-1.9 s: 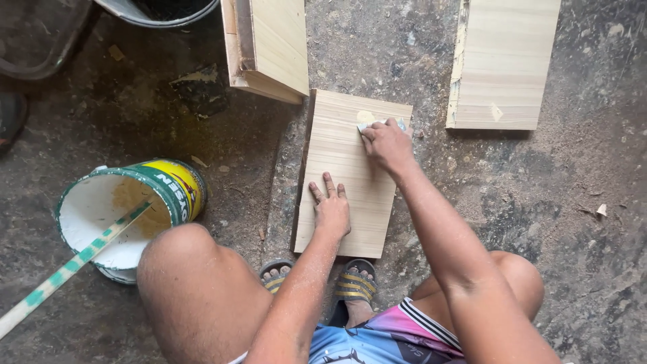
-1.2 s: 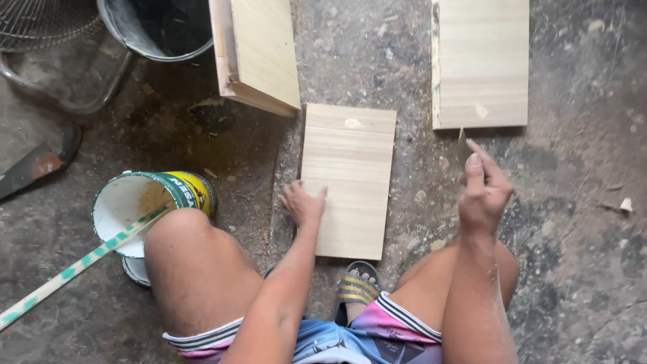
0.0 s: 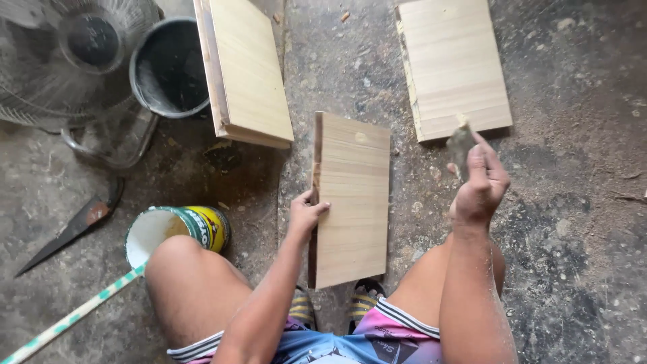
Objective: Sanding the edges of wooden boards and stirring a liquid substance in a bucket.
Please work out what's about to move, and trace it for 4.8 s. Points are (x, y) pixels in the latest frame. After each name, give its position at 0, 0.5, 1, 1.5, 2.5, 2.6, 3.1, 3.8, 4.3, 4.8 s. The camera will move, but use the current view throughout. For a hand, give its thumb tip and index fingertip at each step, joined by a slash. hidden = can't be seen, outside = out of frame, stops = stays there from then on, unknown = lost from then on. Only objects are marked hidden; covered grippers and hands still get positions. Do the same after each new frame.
light wooden board with a dark edge: (351, 200) (377, 196) (348, 211) (377, 199) stops
flat metal putty scraper: (462, 150) (461, 184) (460, 224) (376, 207) (251, 229) (254, 228) (178, 209) (175, 206) (141, 214) (169, 291)
long wooden stirring stick with green marks: (73, 317) (73, 317) (73, 317) (73, 317) (142, 322) (139, 318) (149, 302) (137, 308) outside outside
left hand: (331, 207)/(323, 192) (374, 190)/(377, 191) (356, 204)/(359, 205) (236, 297)/(221, 289) (141, 308)/(137, 305) (135, 302)/(141, 293) (152, 283)/(159, 271) (150, 286)/(161, 278) outside/(96, 343) outside

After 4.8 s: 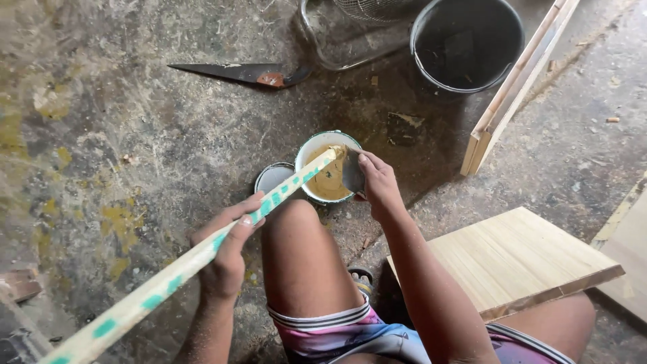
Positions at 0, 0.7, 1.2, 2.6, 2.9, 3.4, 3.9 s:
light wooden board with a dark edge: (502, 265) (502, 265) (502, 265) (451, 247) (464, 250) (450, 245) (448, 238)
flat metal putty scraper: (353, 171) (351, 179) (457, 221) outside outside (541, 196) (526, 184)
long wooden stirring stick with green marks: (224, 241) (317, 263) (336, 91) stops
left hand: (245, 225)/(257, 198) (331, 254)/(336, 234) (287, 172)/(278, 182) (585, 205)/(563, 216) (599, 156)/(561, 183) (492, 147)/(482, 173) (492, 145)/(481, 169)
right hand: (364, 157)/(351, 152) (364, 167)/(351, 160) (491, 222)/(470, 202) outside outside (556, 225)/(542, 194) (511, 204)/(514, 181)

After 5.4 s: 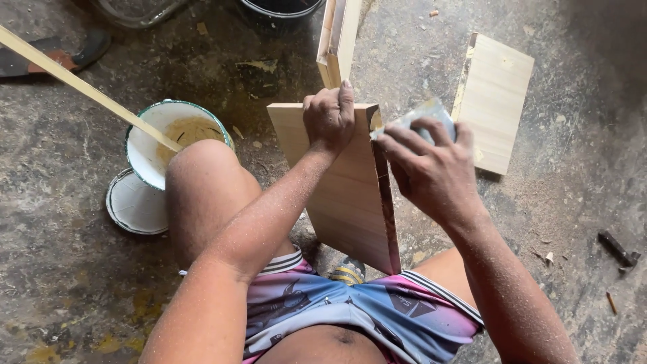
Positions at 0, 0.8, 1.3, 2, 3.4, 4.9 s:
flat metal putty scraper: (420, 125) (416, 110) (419, 132) (397, 128) (420, 138) (421, 178)
left hand: (349, 83)/(344, 111) (348, 85)/(344, 112) (348, 83)/(347, 113) (355, 82)/(351, 112) (360, 82)/(357, 113) (365, 84)/(356, 113)
right hand: (391, 146)/(380, 136) (386, 131)/(375, 121) (380, 163)/(377, 142) (391, 158)/(386, 140) (382, 165)/(381, 148) (390, 194)/(392, 180)

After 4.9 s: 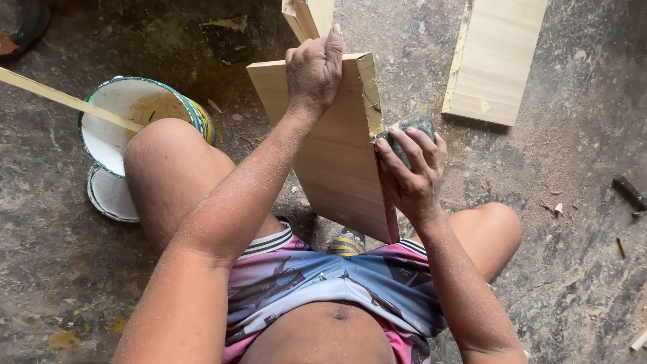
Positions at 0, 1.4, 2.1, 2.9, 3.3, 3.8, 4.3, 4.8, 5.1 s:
light wooden board with a dark edge: (332, 148) (329, 147) (333, 147) (336, 143) (335, 142) (332, 144) (333, 143) (321, 144) (368, 167)
flat metal putty scraper: (410, 139) (424, 135) (425, 169) (432, 175) (417, 181) (417, 164) (419, 193) (434, 214) (491, 218)
left hand: (337, 33)/(332, 70) (338, 32)/(333, 67) (337, 33)/(330, 68) (335, 32)/(328, 68) (336, 32)/(330, 66) (333, 33)/(325, 67) (331, 30)/(325, 66) (288, 23)/(300, 58) (303, 19)/(320, 44)
right hand: (378, 158)/(378, 143) (389, 169)/(381, 146) (390, 201)/(387, 177) (393, 188)/(394, 180) (391, 195)/(380, 186) (388, 192)/(384, 176) (391, 218)/(388, 201) (419, 239)/(414, 225) (519, 232)/(521, 210)

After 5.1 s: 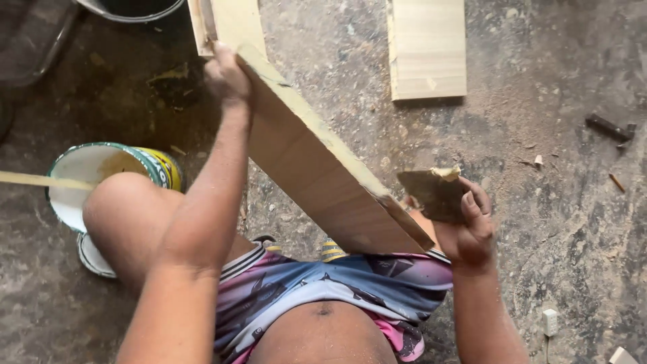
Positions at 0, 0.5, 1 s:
light wooden board with a dark edge: (323, 170) (355, 180) (372, 158)
flat metal putty scraper: (435, 194) (450, 198) (459, 203)
left hand: (217, 47)/(244, 65) (331, 42)/(331, 66) (400, 267)/(379, 182)
right hand: (463, 201)/(459, 180) (487, 204)/(474, 180) (491, 212)/(477, 188)

